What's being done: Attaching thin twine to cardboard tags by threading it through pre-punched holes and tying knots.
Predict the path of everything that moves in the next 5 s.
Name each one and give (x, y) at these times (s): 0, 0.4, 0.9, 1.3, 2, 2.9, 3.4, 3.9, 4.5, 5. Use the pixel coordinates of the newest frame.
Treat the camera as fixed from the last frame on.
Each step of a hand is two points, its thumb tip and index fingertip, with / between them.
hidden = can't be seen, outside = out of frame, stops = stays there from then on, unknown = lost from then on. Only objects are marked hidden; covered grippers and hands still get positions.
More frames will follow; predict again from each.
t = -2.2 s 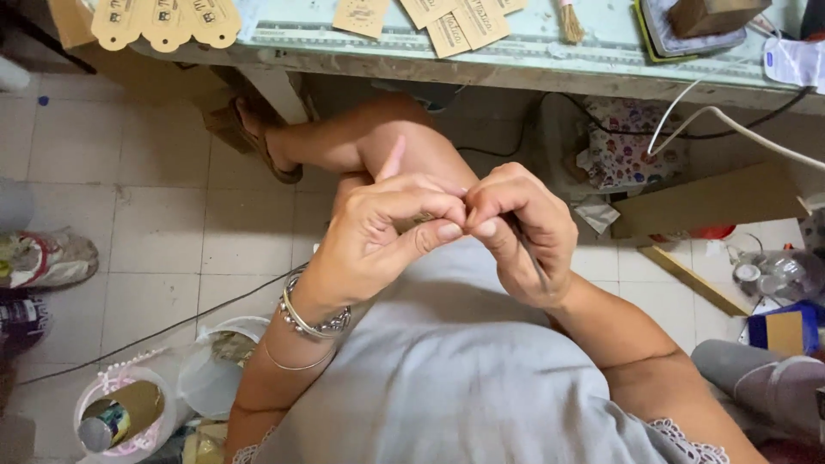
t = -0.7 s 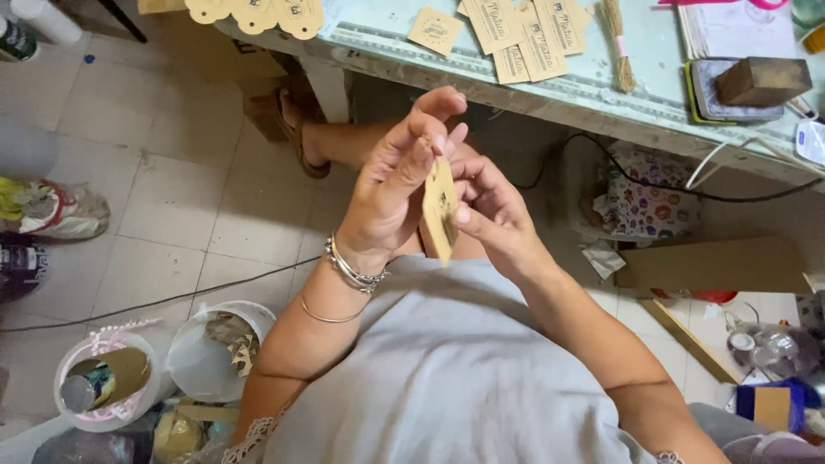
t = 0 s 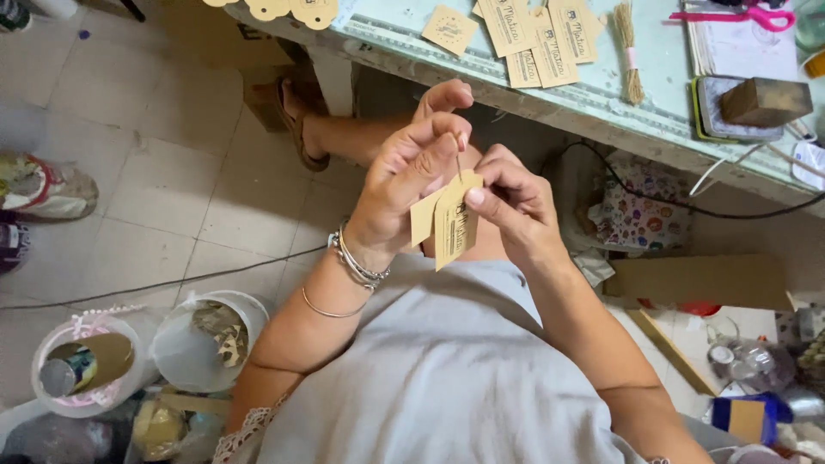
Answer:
pair of kraft tags tied with twine: (451, 219) (539, 76) (533, 1) outside (526, 20) stops
long scalloped kraft tag: (313, 10) (313, 10) (313, 10) (313, 10) outside (404, 186) (433, 223) (436, 238) (433, 234) (440, 243)
bundle of cut twine: (629, 57) (629, 57) (629, 57) (629, 57) (629, 57) (621, 48) (502, 115) (496, 151) (500, 154) (498, 159)
left hand: (452, 142)/(465, 151) (354, 92)/(378, 34) (279, 79)/(294, 40) (161, 67)/(165, 42) (268, 59)/(232, 36) (414, 128)/(433, 133) (457, 142)/(454, 121) (474, 163)/(467, 150) (462, 153)/(455, 138) (479, 167)/(470, 159)
right hand: (469, 195)/(465, 197) (565, 53)/(572, 78) outside outside outside (632, 49)/(651, 52) (523, 142)/(517, 122) (513, 181)/(506, 169) (513, 183)/(510, 178) (511, 191)/(514, 183)

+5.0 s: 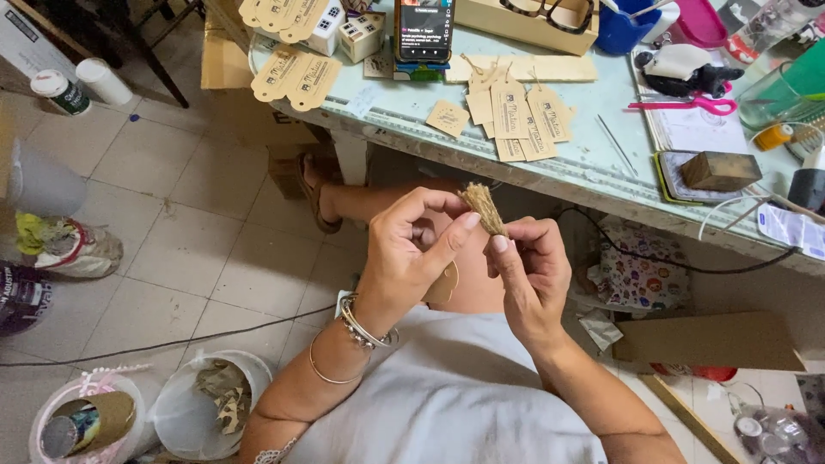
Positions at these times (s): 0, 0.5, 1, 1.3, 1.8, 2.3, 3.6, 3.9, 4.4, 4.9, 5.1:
long scalloped kraft tag: (442, 281) (434, 284) (430, 283) (450, 291) (449, 292) (446, 293) (439, 265) (433, 264) (437, 236) (393, 206) (398, 202)
bundle of cut twine: (489, 214) (486, 217) (488, 213) (488, 211) (485, 212) (489, 212) (630, 145) stops
single strand of twine: hidden hidden hidden hidden hidden hidden (465, 202) (490, 180) (482, 185) hidden hidden
left hand: (472, 218)/(465, 213) (463, 220)/(463, 214) (457, 218)/(449, 212) (488, 230)/(474, 219) (483, 229)/(478, 224) (482, 225)/(481, 225) (456, 204)/(457, 201) (446, 197)/(451, 192) (458, 198)/(464, 184) (393, 183)/(390, 153) (397, 182)/(393, 154)
right hand: (501, 240)/(503, 234) (498, 242)/(499, 236) (500, 236)/(513, 229) (498, 234)/(509, 227) (495, 237)/(503, 230) (497, 238)/(509, 231) (497, 195)/(482, 157) (499, 210)/(490, 187) (486, 192)/(475, 191) (449, 140)/(453, 150) (449, 151)/(463, 137)

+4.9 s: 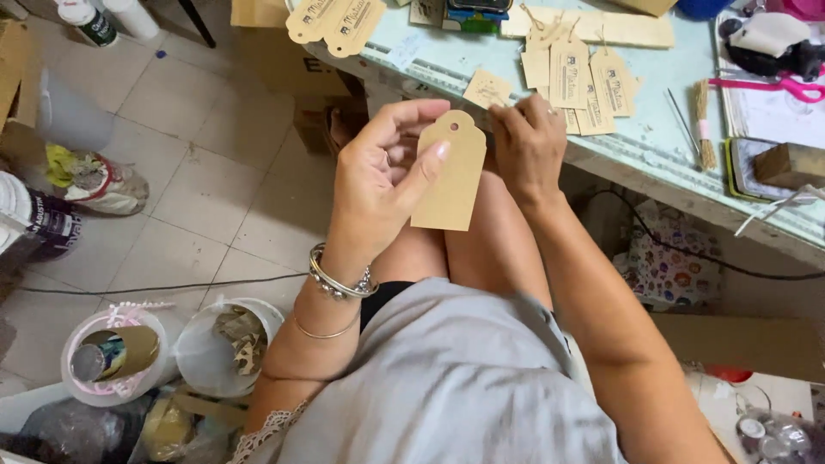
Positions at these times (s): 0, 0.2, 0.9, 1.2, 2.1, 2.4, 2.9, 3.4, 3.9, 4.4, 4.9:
long scalloped kraft tag: (450, 174) (454, 169) (461, 170) (486, 223) (500, 220) (496, 206) (512, 145) (536, 182) (537, 229) (541, 237) (546, 236)
small square kraft tag: (487, 89) (487, 89) (523, 168) (513, 186) (514, 189) (516, 185) (572, 176) (595, 217) (570, 220) (572, 219) (577, 216)
single strand of twine: hidden hidden hidden (545, 210) (580, 158) (625, 150) (593, 206) (559, 234) (572, 237) (543, 418) hidden
left hand: (444, 146)/(443, 111) (448, 146)/(446, 112) (449, 146)/(464, 125) (486, 167)/(487, 142) (502, 166)/(499, 143) (495, 167)/(494, 147) (517, 214)/(524, 214) (538, 262)/(539, 262) (530, 202)/(526, 187) stops
right hand: (499, 103)/(502, 115) (497, 116)/(515, 100) (549, 181)/(535, 188) (531, 197)/(529, 209) (540, 186)/(546, 180) (619, 177)/(661, 130) (609, 213)/(607, 194) (595, 235)/(564, 240) (594, 247)/(583, 245) outside outside

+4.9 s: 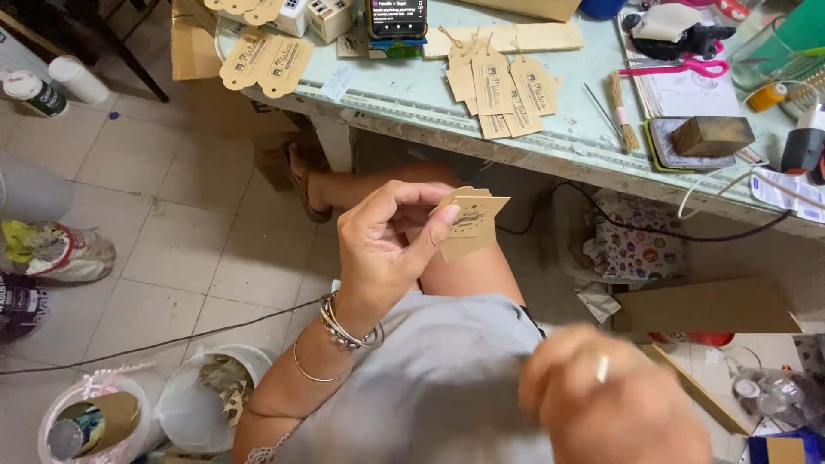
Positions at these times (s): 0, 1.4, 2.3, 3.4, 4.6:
long scalloped kraft tag: (467, 238) (464, 198) (451, 214) (416, 249) (421, 292)
small square kraft tag: (474, 217) (476, 192) (456, 185) (417, 242) (431, 281)
single strand of twine: hidden (457, 210) (451, 202) (442, 212) (474, 217)
left hand: (452, 211)/(444, 201) (451, 207)/(446, 197) (423, 196)/(449, 193) (406, 182)/(408, 168) (470, 221)/(469, 220)
right hand: outside/(618, 442) (467, 203)/(470, 208) (459, 200)/(458, 198) (469, 203)/(465, 202) (499, 199)/(511, 185)

